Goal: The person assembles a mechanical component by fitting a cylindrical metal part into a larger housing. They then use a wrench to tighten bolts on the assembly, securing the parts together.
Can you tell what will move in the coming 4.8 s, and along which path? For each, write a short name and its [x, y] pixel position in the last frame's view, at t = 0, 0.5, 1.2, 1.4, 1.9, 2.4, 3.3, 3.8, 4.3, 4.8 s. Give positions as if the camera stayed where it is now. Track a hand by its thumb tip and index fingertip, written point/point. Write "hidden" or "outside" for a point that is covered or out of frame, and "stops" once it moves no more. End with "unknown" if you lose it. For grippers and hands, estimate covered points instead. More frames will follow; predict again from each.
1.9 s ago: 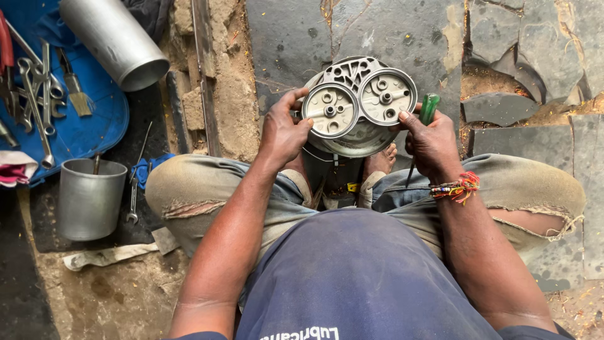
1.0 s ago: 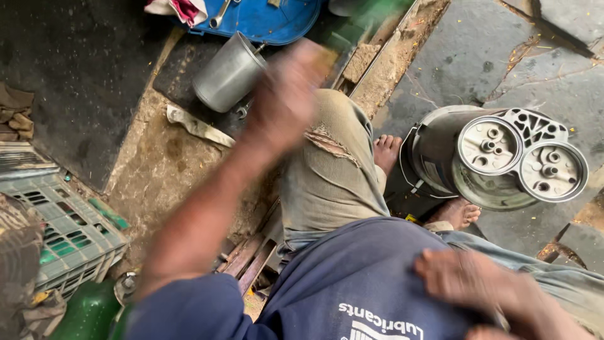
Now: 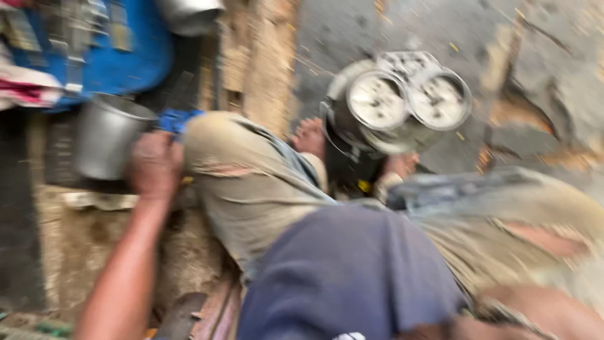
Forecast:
twin filter head housing: [409, 93] [409, 93] [409, 93] [409, 93] [409, 93] [409, 93] [409, 93] [409, 93] [420, 98] [421, 102]
tall metal filter canister: [192, 13] [192, 13] [192, 13] [192, 13] [192, 13] outside [459, 63] [468, 66] [465, 75] [461, 74]
small blue rag: [177, 121] [190, 129] [169, 110] [154, 131] [196, 90] stops
long steel bolt: hidden hidden [130, 110] [101, 119] [220, 100] [504, 102] [463, 121] [462, 110] [455, 109] [453, 111]
left hand: [178, 140]/[170, 139] [195, 147]/[174, 135] [149, 113]/[145, 112] [127, 107]/[116, 115] [242, 91]/[244, 93] outside [460, 87]/[441, 27] [457, 107]/[443, 34] [444, 116]/[449, 39] [436, 114]/[451, 46]
right hand: [484, 232]/[470, 217] [410, 237]/[405, 238] [336, 156]/[330, 160] [325, 150]/[320, 154] [284, 132]/[277, 104] [494, 105]/[493, 99] [455, 119]/[451, 116] [456, 110]/[451, 105] [451, 111]/[444, 103] [448, 113]/[443, 102]

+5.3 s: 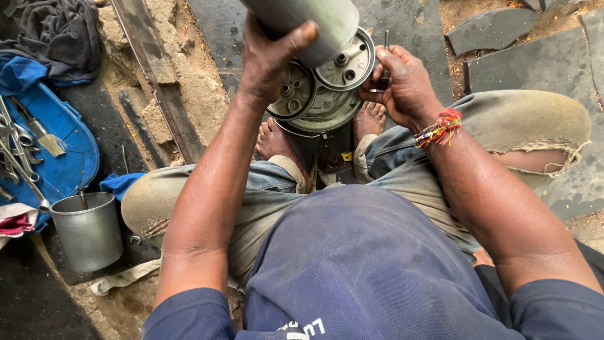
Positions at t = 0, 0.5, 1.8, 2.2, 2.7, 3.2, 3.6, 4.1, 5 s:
twin filter head housing: [316, 76] [307, 80] [315, 84] [317, 83] [284, 67] [284, 67] [284, 67] [284, 67] [323, 88]
tall metal filter canister: [310, 21] [334, 33] [339, 40] [341, 39] [349, 44] [345, 47] [344, 50] [352, 35] [345, 32]
long steel bolt: [386, 55] hidden hidden hidden hidden hidden hidden hidden [399, 56]
left hand: [310, 38]/outside [354, 73]/outside [354, 85]/[318, 1] [355, 83]/outside [350, 92]/[330, 18] [348, 99]/[326, 18] [350, 97]/[328, 17] [350, 94]/[330, 25] [351, 94]/[335, 25]
right hand: [381, 53]/[372, 54] [370, 60]/[361, 58] [369, 65]/[364, 67] [370, 67]/[363, 67] [447, 14]/[448, 22] [341, 21]/[346, 33] [338, 26]/[343, 42] outside [390, 55]/[375, 45]

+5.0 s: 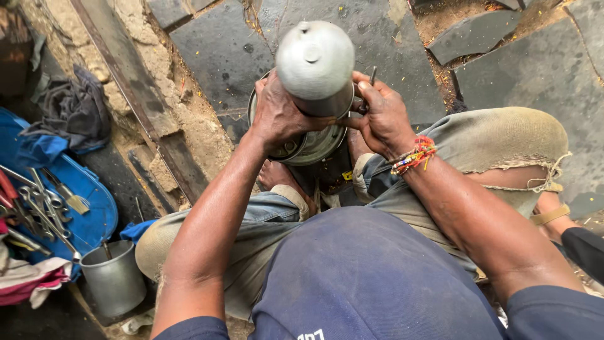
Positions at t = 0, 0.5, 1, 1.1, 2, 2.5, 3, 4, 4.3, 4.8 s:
twin filter head housing: [307, 118] [307, 137] [299, 155] [300, 156] [291, 140] [289, 136] [289, 134] [309, 136] [318, 140] [334, 134]
tall metal filter canister: [316, 68] [241, 94] [226, 143] [227, 142] [214, 137] [214, 135] [213, 130] [233, 117] [243, 120] [259, 122]
long steel bolt: [371, 81] [351, 63] [317, 104] [319, 113] [296, 119] [305, 102] [311, 98] [306, 108] [320, 107] hidden
left hand: [330, 123]/[305, 64] [271, 131]/[297, 102] [232, 168]/[300, 128] [234, 164]/[301, 124] [222, 154]/[287, 113] [226, 147]/[285, 110] [230, 147]/[284, 110] [251, 144]/[277, 103] [263, 146]/[284, 106] [285, 142]/[289, 109]
right hand: [362, 82]/[347, 74] [338, 65]/[318, 61] [314, 124]/[297, 107] [323, 132]/[301, 112] [313, 122]/[333, 112] [320, 102]/[338, 90] [333, 98]/[339, 86] [313, 115]/[311, 106] [321, 119]/[318, 107] [330, 112]/[316, 110]

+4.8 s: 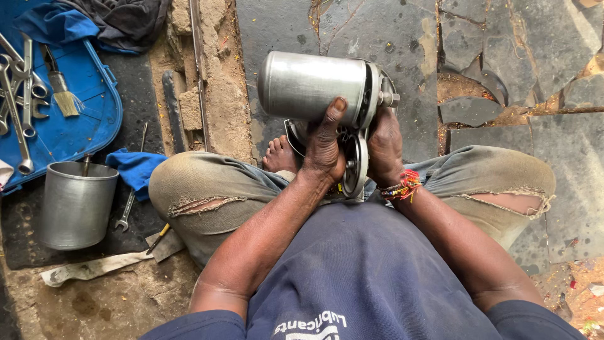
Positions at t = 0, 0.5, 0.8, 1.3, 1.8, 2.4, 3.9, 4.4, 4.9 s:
twin filter head housing: [363, 127] [368, 122] [362, 124] [360, 128] [357, 145] [354, 134] [354, 142] [358, 147] [348, 142]
tall metal filter canister: [311, 88] [310, 84] [309, 84] [314, 86] [309, 103] [314, 89] [319, 92] [328, 93] [314, 91]
long steel bolt: hidden hidden hidden hidden [386, 121] [388, 108] [382, 118] [388, 128] [378, 121]
left hand: [341, 109]/[333, 92] [338, 106]/[337, 90] [342, 107]/[341, 91] [350, 116]/[350, 102] [340, 130]/[350, 116] [342, 116]/[352, 105] [336, 116]/[350, 113] [349, 126]/[356, 118] [335, 119]/[341, 112]
right hand: [376, 105]/[358, 101] [388, 90]/[364, 93] [378, 91]/[353, 91] [371, 110]/[369, 94] [375, 127]/[373, 111] [359, 133]/[376, 90] [380, 119]/[374, 125] [389, 126]/[384, 125] [373, 123]/[370, 119]

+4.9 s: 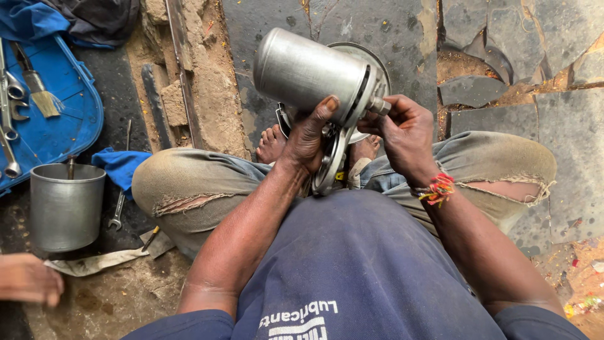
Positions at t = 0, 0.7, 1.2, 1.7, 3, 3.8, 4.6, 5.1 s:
twin filter head housing: [347, 130] [345, 102] [348, 98] [360, 127] [351, 120] [344, 116] stops
tall metal filter canister: [310, 76] [303, 46] [305, 43] [323, 77] [309, 66] [300, 60] [301, 59] [302, 55]
long steel bolt: [379, 107] [378, 76] [382, 77] [389, 103] [381, 90] [375, 84] stops
left hand: [332, 107]/[340, 97] [329, 80]/[340, 71] [337, 82]/[344, 69] [343, 107]/[365, 98] [331, 96]/[345, 85] [319, 87]/[335, 73] [317, 87]/[335, 74] [323, 85]/[338, 75]
right hand: [374, 109]/[371, 105] [371, 82]/[371, 72] [379, 72]/[369, 76] [389, 95]/[375, 115] [377, 84]/[364, 102] [366, 94]/[368, 84] [376, 78]/[370, 100] [367, 87]/[364, 87]

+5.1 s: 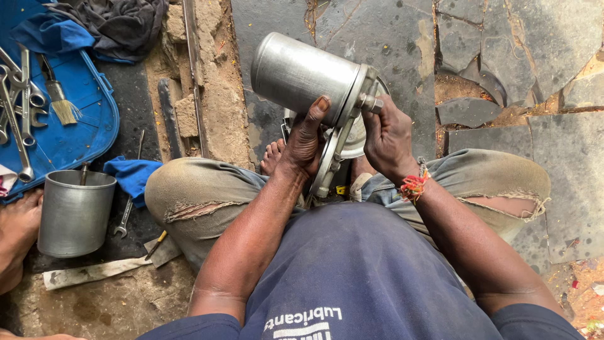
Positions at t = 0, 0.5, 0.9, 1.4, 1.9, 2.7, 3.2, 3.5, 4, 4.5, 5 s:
twin filter head housing: [343, 132] [348, 131] [351, 137] [352, 150] [351, 184] [361, 177] [355, 160] [332, 135] [357, 66] [368, 56] [400, 61]
tall metal filter canister: [305, 77] [308, 69] [330, 56] [350, 73] [350, 93] [330, 74] [345, 108] [362, 128] [349, 136] [364, 123] [358, 119]
long steel bolt: [373, 105] hidden hidden hidden hidden hidden hidden hidden [368, 104] [361, 90] [364, 86]
left hand: [325, 104]/[337, 97] [348, 104]/[338, 86] [383, 111]/[349, 90] [368, 146]/[352, 89] [357, 181]/[354, 107] [349, 151]/[345, 105] [353, 148]/[373, 155] [327, 135]/[358, 143] [326, 99]/[326, 102] [355, 76]/[356, 59] [365, 65]/[367, 54]
right hand: [365, 107]/[362, 107] [368, 92]/[350, 85] [367, 88]/[340, 86] [361, 108]/[359, 81] [369, 144]/[359, 125] [379, 148]/[359, 124] [392, 171]/[362, 115] [361, 142]/[346, 125] [381, 70]/[377, 81] [383, 61]/[373, 73] [391, 83]/[369, 69]

